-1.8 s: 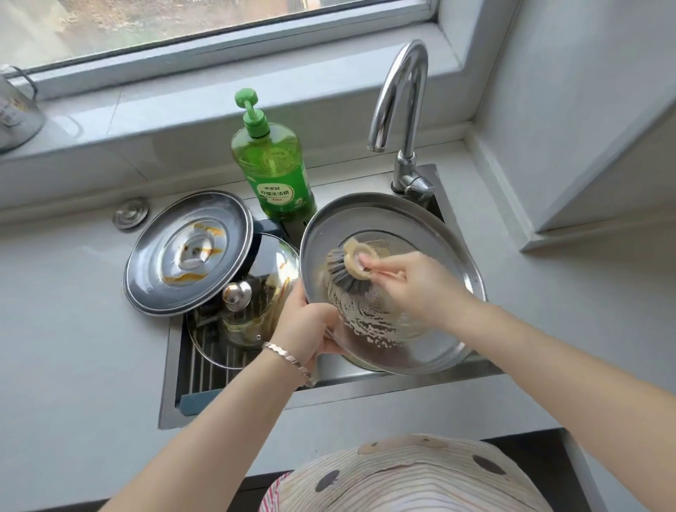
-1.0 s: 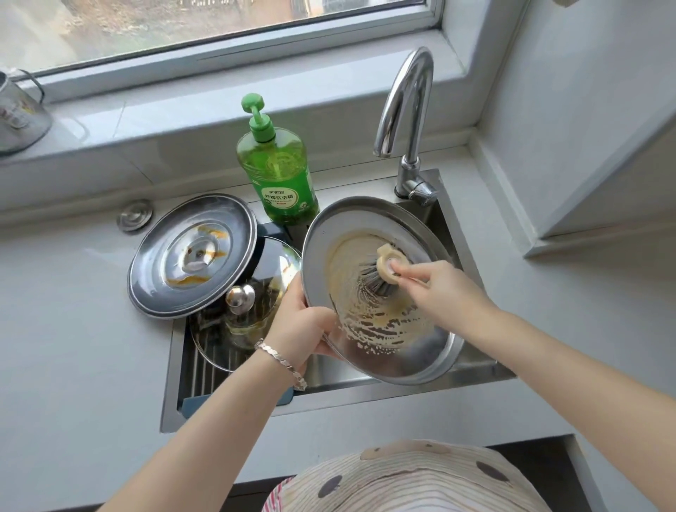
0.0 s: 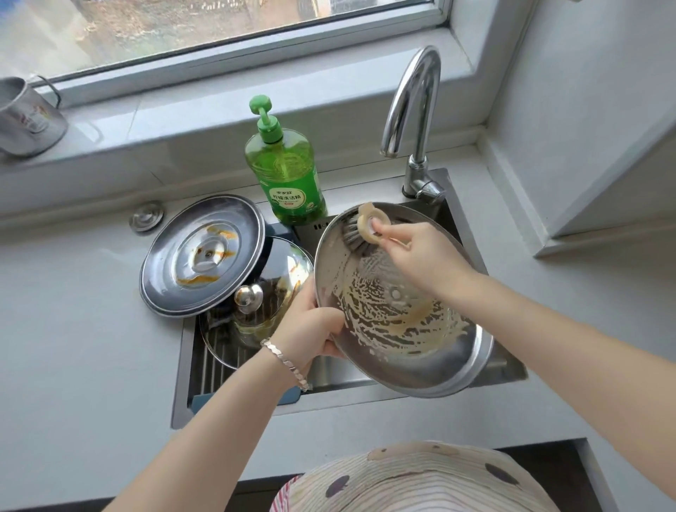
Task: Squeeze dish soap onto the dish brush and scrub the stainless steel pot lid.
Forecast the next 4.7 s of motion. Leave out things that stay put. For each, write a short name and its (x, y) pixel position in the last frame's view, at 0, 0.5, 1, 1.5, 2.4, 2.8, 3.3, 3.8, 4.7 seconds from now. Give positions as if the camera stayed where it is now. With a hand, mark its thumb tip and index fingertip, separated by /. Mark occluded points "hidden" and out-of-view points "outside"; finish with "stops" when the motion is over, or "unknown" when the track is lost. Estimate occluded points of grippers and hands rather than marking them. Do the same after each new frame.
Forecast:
stainless steel pot lid with white knob: (399, 299) (379, 280) (340, 291) (346, 298) (329, 294) (334, 297) (341, 308) (363, 336) (391, 326)
long-handled beige dish brush: (369, 225) (323, 283) (344, 364) (344, 367) (396, 315) (376, 359) (408, 291) (401, 273) (359, 252)
left hand: (344, 331)/(355, 277) (298, 243)/(315, 259) (271, 257)/(285, 279) (275, 272)/(281, 301) (255, 274)/(260, 302) (262, 278)/(264, 306) (269, 284)/(263, 313) (290, 304)/(288, 327) (317, 300)/(321, 318)
right hand: (377, 236)/(364, 220) (339, 298)/(314, 281) (363, 366)/(335, 359) (363, 363)/(335, 359) (412, 322)/(392, 310) (389, 362)/(368, 351) (420, 300)/(402, 287) (412, 286)/(395, 271) (372, 266)/(356, 245)

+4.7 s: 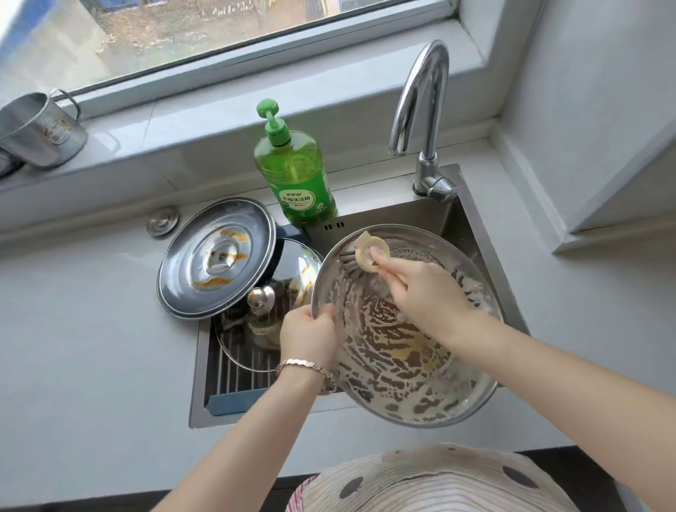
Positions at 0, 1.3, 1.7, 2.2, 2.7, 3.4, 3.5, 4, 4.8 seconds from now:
stainless steel pot lid with white knob: (402, 327) (373, 347) (363, 350) (367, 285) (363, 322) (376, 321) (367, 290) (369, 320) (327, 286)
long-handled beige dish brush: (369, 252) (393, 240) (395, 248) (468, 246) (433, 242) (452, 243) (461, 251) (401, 243) (415, 315)
left hand: (327, 302)/(332, 320) (309, 279)/(296, 308) (310, 279)/(301, 311) (294, 294)/(294, 314) (321, 242)/(318, 256) (298, 280)/(308, 309) (283, 274)/(294, 301) (344, 233)/(340, 242) (296, 330)/(298, 332)
right hand: (382, 266)/(365, 246) (373, 251)/(382, 238) (380, 257)/(395, 251) (445, 244)/(456, 241) (414, 249)/(423, 237) (428, 242)/(442, 238) (437, 245)/(450, 242) (390, 243)/(390, 221) (401, 303)/(405, 306)

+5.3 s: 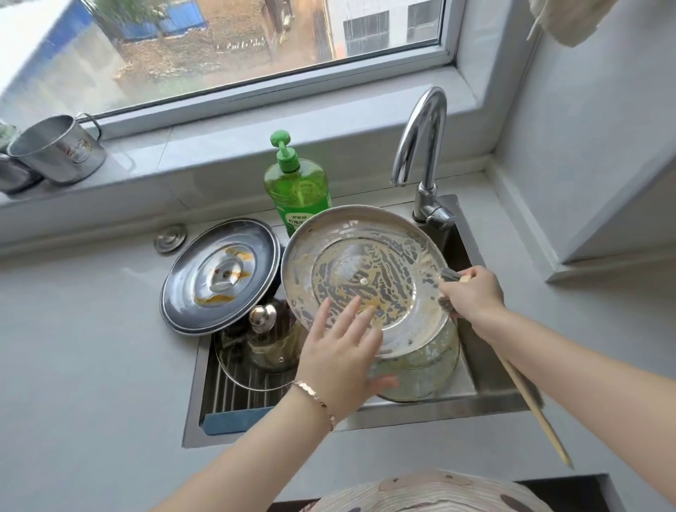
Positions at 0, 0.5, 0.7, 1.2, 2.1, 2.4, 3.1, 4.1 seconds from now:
stainless steel pot lid with white knob: (365, 281) (386, 269) (400, 268) (376, 304) (367, 298) (371, 305) (350, 319) (328, 274)
long-handled beige dish brush: (458, 281) (491, 292) (450, 242) (397, 277) (388, 293) (396, 263) (362, 307) (359, 304)
left hand: (393, 375)/(371, 332) (391, 296)/(381, 311) (401, 293)/(390, 308) (391, 315)/(383, 330) (337, 247)/(339, 292) (324, 243)/(340, 271) (325, 254)/(349, 275) (288, 238)/(312, 243)
right hand: (438, 281)/(452, 277) (479, 270)/(482, 288) (437, 244)/(439, 218) (386, 285)/(384, 254) (377, 293)/(377, 275) (382, 260)/(383, 245) (352, 315)/(343, 287) (346, 306)/(343, 270)

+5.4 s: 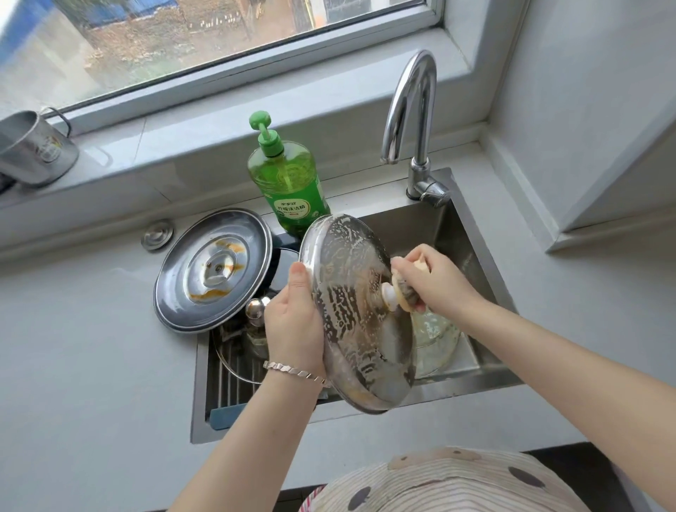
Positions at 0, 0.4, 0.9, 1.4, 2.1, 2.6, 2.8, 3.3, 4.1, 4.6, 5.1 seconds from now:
stainless steel pot lid with white knob: (357, 311) (358, 315) (359, 315) (360, 332) (368, 331) (344, 302) (348, 300) (338, 317) (306, 283) (323, 288) (374, 339)
long-handled beige dish brush: (406, 290) (403, 291) (407, 294) (382, 298) (407, 299) (395, 304) (394, 305) (369, 317) (388, 289) (415, 302) (420, 275)
left hand: (296, 259)/(318, 298) (299, 263)/(318, 303) (300, 264)/(319, 303) (317, 260)/(317, 308) (312, 263)/(313, 311) (314, 275)/(327, 327) (316, 272)/(328, 327) (268, 283)/(294, 296) (231, 281)/(250, 285) (247, 274)/(265, 277) (313, 260)/(330, 281)
right hand: (392, 258)/(403, 271) (393, 262)/(402, 274) (404, 275)/(412, 291) (380, 303)/(401, 299) (396, 273)/(422, 297) (398, 297)/(391, 315) (395, 297)/(391, 312) (362, 305)/(365, 304) (376, 289)/(383, 289) (403, 307)/(408, 298) (386, 305)/(402, 281)

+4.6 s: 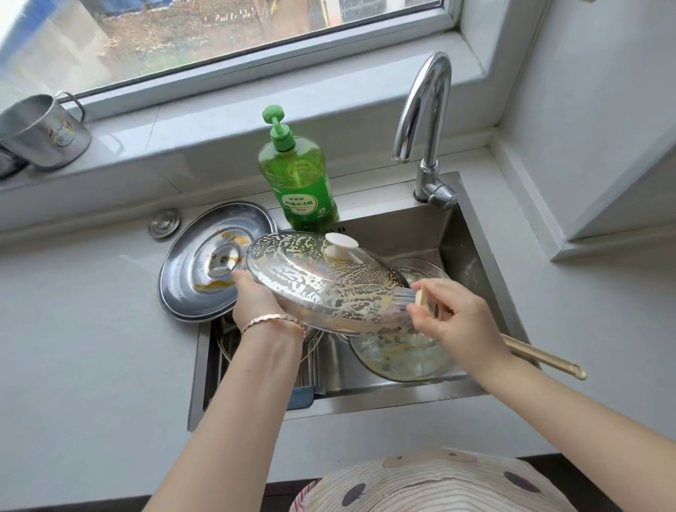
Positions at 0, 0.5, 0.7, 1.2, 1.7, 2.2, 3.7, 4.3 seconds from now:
stainless steel pot lid with white knob: (327, 283) (376, 336) (374, 349) (372, 286) (348, 296) (331, 279) (316, 276) (345, 300)
long-handled beige dish brush: (418, 302) (425, 275) (417, 292) (432, 236) (392, 297) (378, 297) (407, 285) (428, 284)
left hand: (253, 265)/(271, 270) (319, 255)/(335, 276) (319, 262)/(339, 280) (359, 275)/(355, 286) (328, 267)/(328, 273) (326, 261)/(334, 270) (268, 263)/(279, 262) (305, 265)/(312, 271)
right hand: (406, 306)/(411, 298) (389, 303)/(407, 280) (388, 325)/(406, 304) (394, 258)/(418, 266) (393, 292)/(393, 267) (379, 295)/(381, 275) (401, 294)/(405, 265) (421, 279)/(428, 276)

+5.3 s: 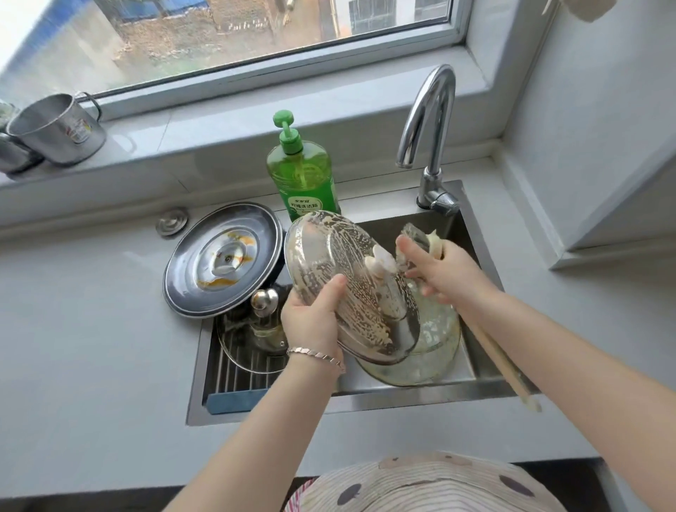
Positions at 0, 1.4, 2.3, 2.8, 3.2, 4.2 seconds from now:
stainless steel pot lid with white knob: (352, 287) (333, 272) (308, 281) (335, 279) (346, 283) (387, 275)
long-handled beige dish brush: (425, 245) (412, 295) (374, 303) (425, 286) (431, 290) (466, 310)
left hand: (343, 279)/(330, 271) (319, 263)/(308, 264) (296, 271)/(290, 280) (300, 271)/(303, 267) (311, 268)/(328, 263) (392, 277)/(392, 277)
right hand: (395, 233)/(403, 254) (408, 281)/(404, 290) (367, 300)/(365, 289) (424, 278)/(425, 293) (432, 283)/(434, 294) (469, 291)/(471, 310)

